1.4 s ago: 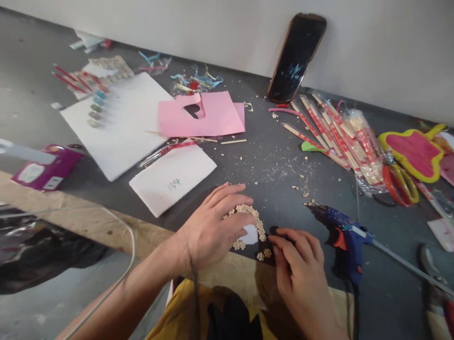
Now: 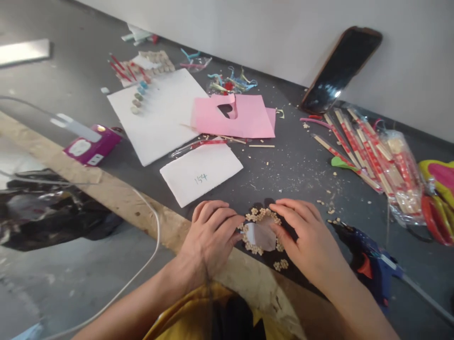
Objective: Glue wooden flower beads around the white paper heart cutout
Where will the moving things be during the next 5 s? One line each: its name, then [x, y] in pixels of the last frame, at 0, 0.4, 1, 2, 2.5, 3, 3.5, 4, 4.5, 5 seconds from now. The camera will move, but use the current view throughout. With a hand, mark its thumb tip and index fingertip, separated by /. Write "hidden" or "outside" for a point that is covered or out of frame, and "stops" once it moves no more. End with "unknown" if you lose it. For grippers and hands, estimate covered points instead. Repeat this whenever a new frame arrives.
left hand: [240, 228]/[245, 221] [240, 224]/[241, 222] [241, 218]/[246, 214] [239, 217]/[242, 215] [241, 217]/[243, 216] [243, 216]/[244, 216] [239, 217]/[243, 217] [237, 215]/[243, 217] [241, 221]/[243, 218] [244, 226]/[244, 219]
right hand: [274, 222]/[269, 205] [261, 219]/[260, 205] [264, 217]/[259, 204] [270, 195]/[266, 180] [266, 222]/[267, 206] [267, 219]/[267, 206] [260, 234]/[257, 231] [252, 231]/[247, 229] [268, 226]/[266, 213] [266, 218]/[267, 206]

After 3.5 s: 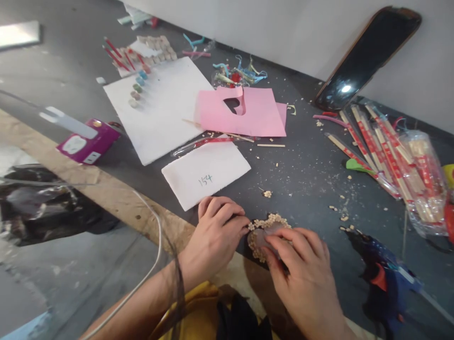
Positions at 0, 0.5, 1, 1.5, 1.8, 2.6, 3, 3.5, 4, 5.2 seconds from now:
left hand: [248, 224]/[252, 224] [246, 222]/[251, 224] [250, 229]/[251, 225] [253, 234]/[252, 226] [251, 231]/[252, 227] [253, 257]/[250, 237] [258, 260]/[251, 237] [253, 253]/[251, 242] [251, 248]/[253, 243] [250, 264]/[253, 251]
right hand: [270, 244]/[267, 240] [261, 239]/[255, 236] [279, 235]/[277, 220] [275, 225]/[276, 212] [276, 225]/[276, 212] [314, 267]/[315, 252] [273, 232]/[266, 217] [269, 226]/[263, 220] [268, 225]/[263, 222] [295, 281]/[289, 276]

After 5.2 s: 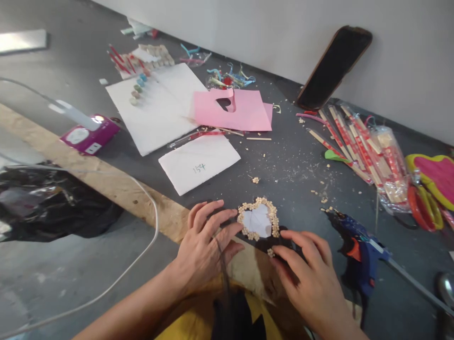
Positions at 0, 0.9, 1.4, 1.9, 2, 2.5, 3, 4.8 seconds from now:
wooden flower bead: [271, 252] [262, 241] stops
wooden flower bead: [279, 250] [279, 250] [279, 250] [272, 244] [272, 243] stops
left hand: [239, 240]/[241, 226] [238, 237]/[242, 226] [230, 232]/[235, 221] [231, 230]/[236, 223] [231, 231]/[237, 223] [232, 232]/[237, 224] [243, 233]/[238, 213] [213, 219]/[220, 216]
right hand: [280, 253]/[275, 248] [270, 246]/[270, 234] [294, 254]/[296, 243] [278, 249]/[275, 240] [277, 248]/[274, 239] [276, 249]/[276, 236] [294, 221]/[283, 202] unknown

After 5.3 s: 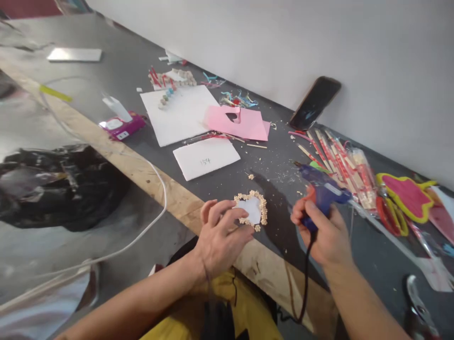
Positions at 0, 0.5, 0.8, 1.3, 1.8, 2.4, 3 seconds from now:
blue hot glue gun: [325, 191] [304, 188] [301, 190] [299, 189] [295, 190] stops
left hand: [249, 229]/[250, 231] [258, 227]/[257, 228] [256, 227]/[258, 226] [250, 225]/[253, 223] [252, 222]/[252, 226] [260, 226]/[258, 225] [262, 225]/[260, 223]
right hand: [303, 201]/[307, 192] [286, 199]/[288, 203] [283, 201]/[284, 205] [283, 200]/[281, 197] [279, 202]/[277, 199] stops

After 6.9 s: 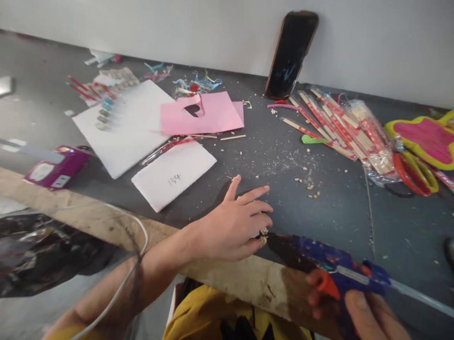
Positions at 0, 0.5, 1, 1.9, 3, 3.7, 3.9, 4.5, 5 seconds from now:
left hand: [263, 238]/[268, 231] [258, 221]/[267, 223] [258, 220]/[266, 221] [257, 220]/[266, 224] [258, 219]/[264, 226] [257, 219]/[264, 226] [257, 220]/[265, 226] [247, 206]/[271, 214] [224, 234]/[225, 201]

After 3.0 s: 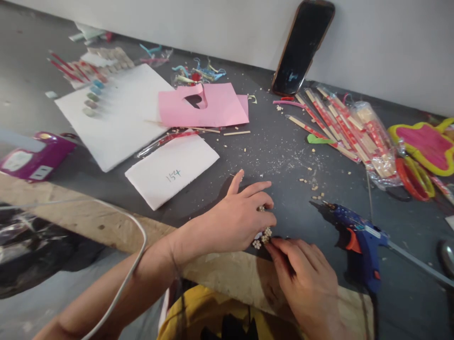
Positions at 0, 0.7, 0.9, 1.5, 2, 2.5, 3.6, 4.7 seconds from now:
left hand: [263, 221]/[269, 228] [262, 221]/[269, 227] [262, 222]/[269, 227] [253, 207]/[278, 216] [229, 236]/[234, 203] [233, 246]/[228, 209] [263, 248]/[261, 240] [263, 242]/[259, 241]
right hand: [272, 245]/[272, 246] [270, 246]/[275, 248] [270, 245]/[275, 248] [308, 248]/[322, 273] [320, 250]/[311, 236] [273, 246]/[288, 210] [286, 229]/[285, 200] [281, 233]/[277, 208]

